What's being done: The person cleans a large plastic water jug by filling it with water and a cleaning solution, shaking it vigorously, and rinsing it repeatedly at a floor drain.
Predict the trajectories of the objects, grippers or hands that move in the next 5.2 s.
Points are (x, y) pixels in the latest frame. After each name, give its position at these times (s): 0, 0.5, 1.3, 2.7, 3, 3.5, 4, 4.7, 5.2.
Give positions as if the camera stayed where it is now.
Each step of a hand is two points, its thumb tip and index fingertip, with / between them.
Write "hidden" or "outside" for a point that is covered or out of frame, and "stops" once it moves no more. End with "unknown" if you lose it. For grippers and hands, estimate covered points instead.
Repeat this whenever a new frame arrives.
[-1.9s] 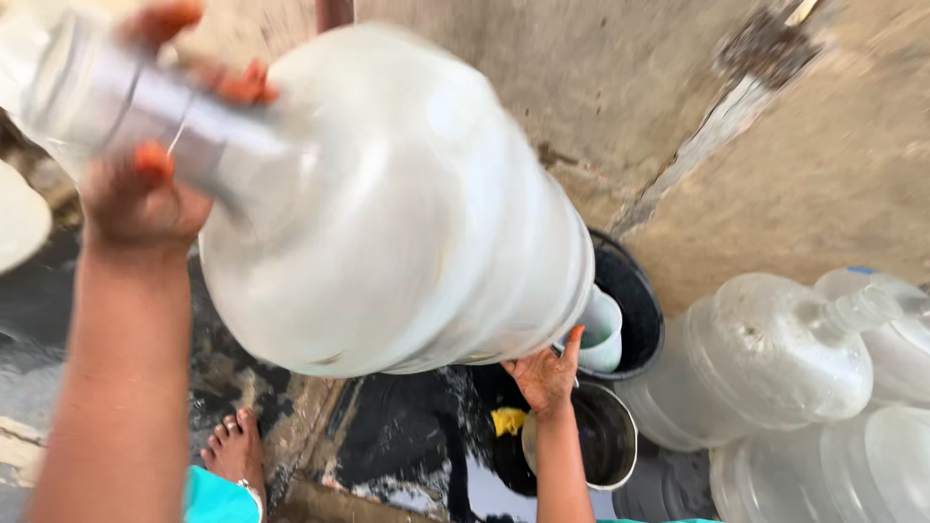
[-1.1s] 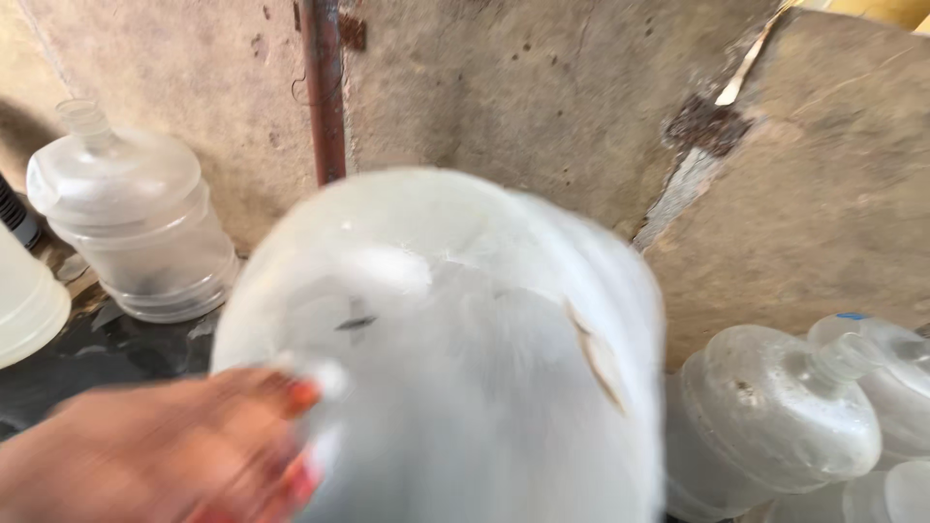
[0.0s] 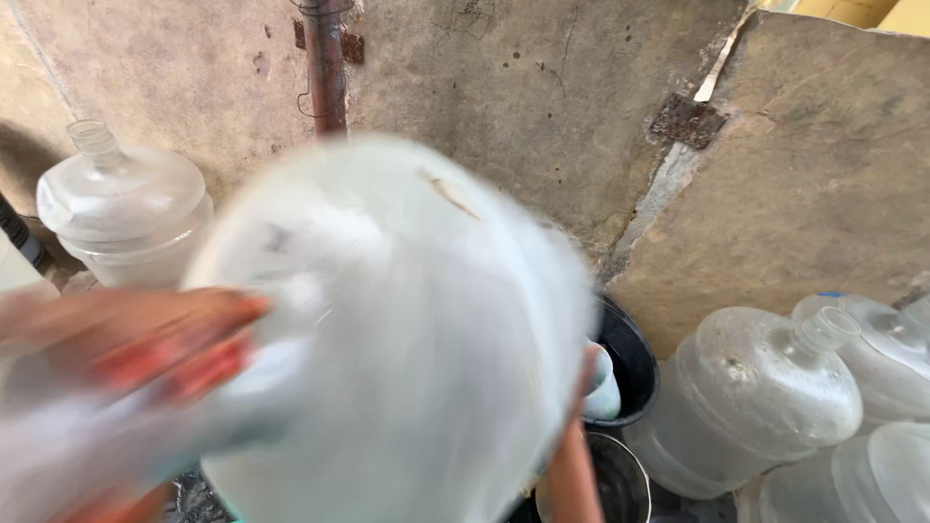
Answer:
large clear plastic water jug: (392, 334) (372, 420) (405, 351) (402, 257) (481, 213) (501, 393) (541, 229) (479, 303) (495, 257)
left hand: (280, 324)/(266, 261) (324, 288)/(301, 273) (339, 297)/(322, 271) (139, 244)/(153, 244) (247, 266)/(271, 264) (321, 327)/(312, 372) (222, 189)/(235, 190) (247, 234)/(265, 253) (208, 230)/(239, 243)
right hand: (539, 365)/(512, 351) (495, 425)/(478, 428) (549, 372)/(525, 366) (604, 252)/(601, 266) (684, 323)/(713, 252) (646, 345)/(673, 372) (762, 301)/(725, 287) (681, 320)/(662, 316) (734, 334)/(695, 296)

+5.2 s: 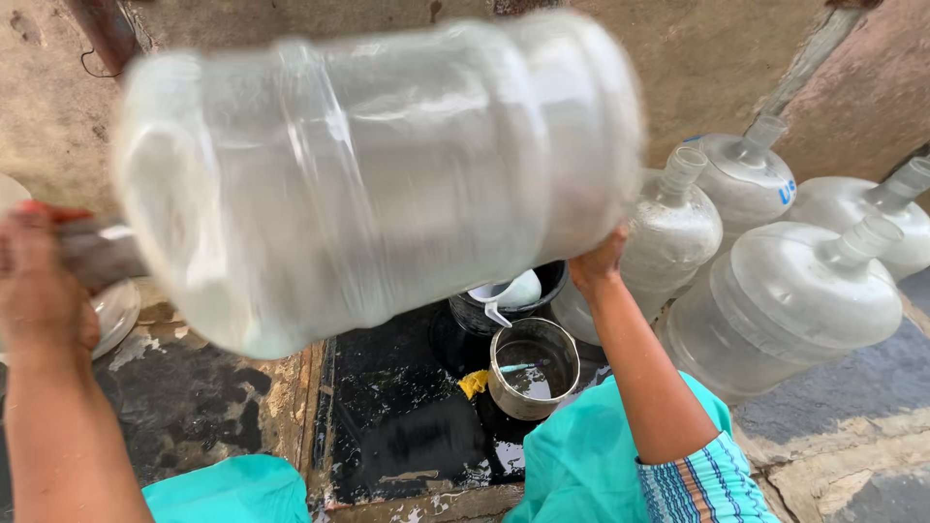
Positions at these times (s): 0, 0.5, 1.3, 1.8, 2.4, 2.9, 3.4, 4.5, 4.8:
large clear plastic water jug: (378, 177) (383, 268) (403, 298) (418, 138) (393, 290) (398, 130) (404, 278) (406, 305) (372, 168)
left hand: (38, 220)/(87, 227) (149, 264)/(159, 281) (169, 244)/(179, 301) (94, 205)/(131, 212) (154, 230)/(188, 284) (53, 198)/(73, 208) (166, 244)/(200, 283) (188, 242)/(209, 291) (59, 201)/(82, 205)
right hand: (614, 197)/(581, 173) (541, 218)/(553, 215) (558, 227)/(580, 241) (684, 196)/(635, 165) (542, 221)/(567, 234) (661, 188)/(645, 140) (553, 203)/(567, 224) (542, 233)/(563, 248) (644, 185)/(610, 185)

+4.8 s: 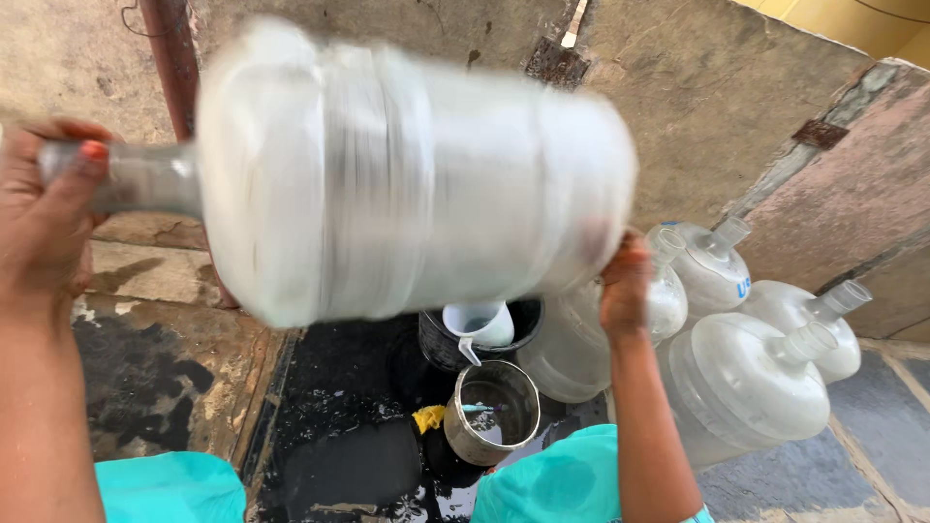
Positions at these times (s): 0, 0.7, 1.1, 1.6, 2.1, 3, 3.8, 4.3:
large clear plastic water jug: (407, 185) (395, 318) (413, 152) (418, 246) (425, 164) (384, 319) (379, 245) (397, 159)
left hand: (90, 158)/(107, 166) (186, 235)/(179, 289) (64, 153)/(89, 147) (161, 195)/(191, 259) (117, 160)/(124, 155) (170, 225)/(163, 279) (85, 164)/(113, 219) (1, 162)/(28, 151)
right hand: (649, 246)/(614, 240) (537, 267)/(548, 290) (680, 265)/(627, 223) (592, 238)/(579, 240) (646, 249)/(598, 224) (539, 265)/(537, 279) (578, 248)/(546, 242) (647, 253)/(609, 224)

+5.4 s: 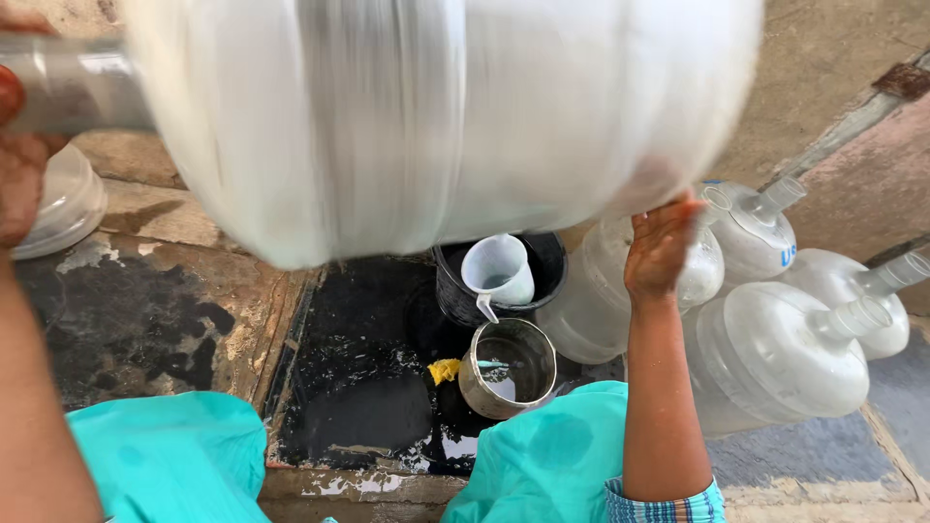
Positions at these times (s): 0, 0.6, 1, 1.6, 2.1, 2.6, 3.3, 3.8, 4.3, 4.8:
large clear plastic water jug: (436, 102) (428, 199) (421, 174) (441, 147) (431, 190) (461, 150) (458, 101) (443, 188) (445, 126) (441, 154)
left hand: (24, 102)/(90, 120) (151, 144)/(168, 183) (105, 125)/(135, 129) (118, 113)/(136, 141) (161, 161)/(167, 160) (171, 130)/(170, 158) (131, 135)/(124, 128) (183, 142)/(197, 194) (140, 118)/(150, 106) (156, 154)/(187, 173)
right hand: (679, 201)/(661, 172) (650, 204)/(605, 191) (611, 196)/(605, 198) (674, 204)/(637, 170) (644, 189)/(616, 188) (692, 213)/(642, 171) (717, 218)/(655, 181) (669, 204)/(625, 187) (658, 196)/(628, 184) (676, 193)/(646, 167)

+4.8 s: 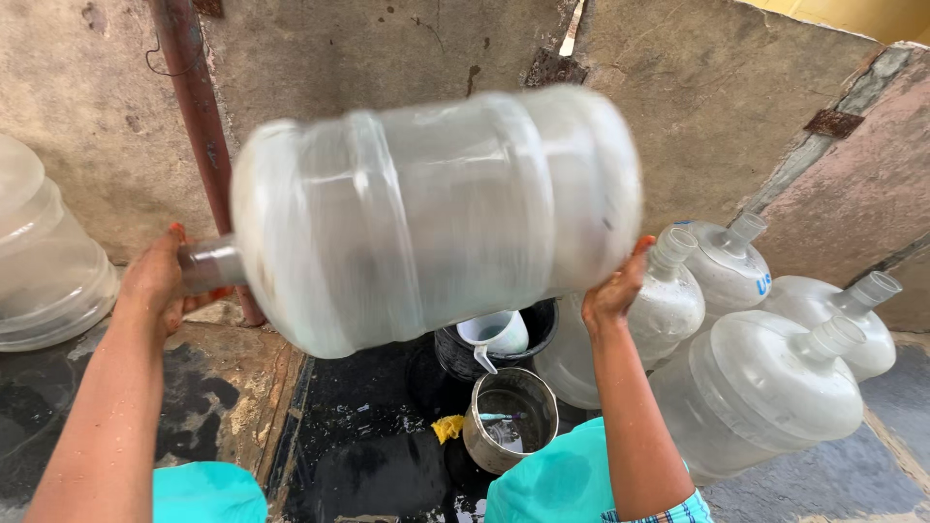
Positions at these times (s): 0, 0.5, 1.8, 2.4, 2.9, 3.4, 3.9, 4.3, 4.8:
large clear plastic water jug: (429, 218) (408, 271) (472, 204) (435, 344) (448, 219) (435, 331) (477, 199) (404, 290) (409, 189)
left hand: (175, 234)/(202, 248) (190, 251)/(189, 271) (199, 194)/(224, 205) (243, 293)/(237, 317) (194, 212)/(199, 224) (245, 284)/(244, 307) (202, 195)/(198, 213) (175, 178)/(189, 212) (64, 186)/(86, 181)
right hand: (642, 239)/(615, 218) (572, 254)/(574, 257) (674, 267)/(669, 227) (562, 278)/(587, 295) (707, 269)/(670, 226) (569, 275)/(592, 291) (662, 261)/(639, 234) (574, 272)/(567, 277) (654, 263)/(607, 237)

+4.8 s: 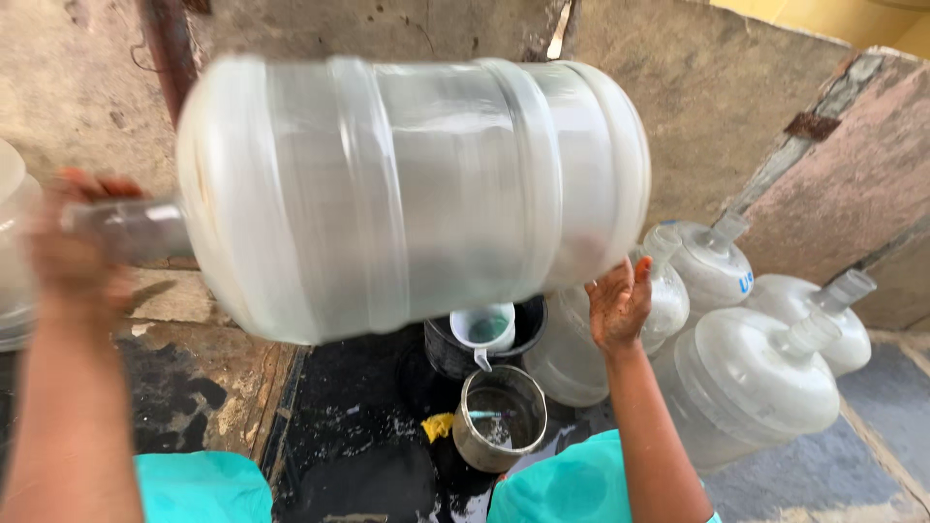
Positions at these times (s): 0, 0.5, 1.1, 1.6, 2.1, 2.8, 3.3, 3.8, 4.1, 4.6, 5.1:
large clear plastic water jug: (407, 193) (414, 333) (447, 194) (428, 316) (467, 185) (423, 341) (465, 216) (429, 351) (415, 229) (434, 222) (416, 284)
left hand: (66, 192)/(87, 187) (210, 277)/(215, 302) (136, 206)/(171, 179) (227, 267)/(238, 309) (176, 213)/(194, 226) (227, 273)/(230, 281) (191, 209)/(184, 225) (244, 273)/(231, 337) (161, 214)/(158, 221) (191, 221)/(205, 249) (189, 254)/(191, 278)
right hand: (647, 264)/(601, 239) (548, 277)/(556, 295) (622, 251)/(626, 216) (568, 265)/(585, 284) (665, 264)/(630, 232) (552, 280)/(575, 301) (678, 275)/(650, 255) (555, 290)/(580, 315) (610, 255)/(602, 241) (632, 247)/(594, 229) (574, 265)/(574, 263)

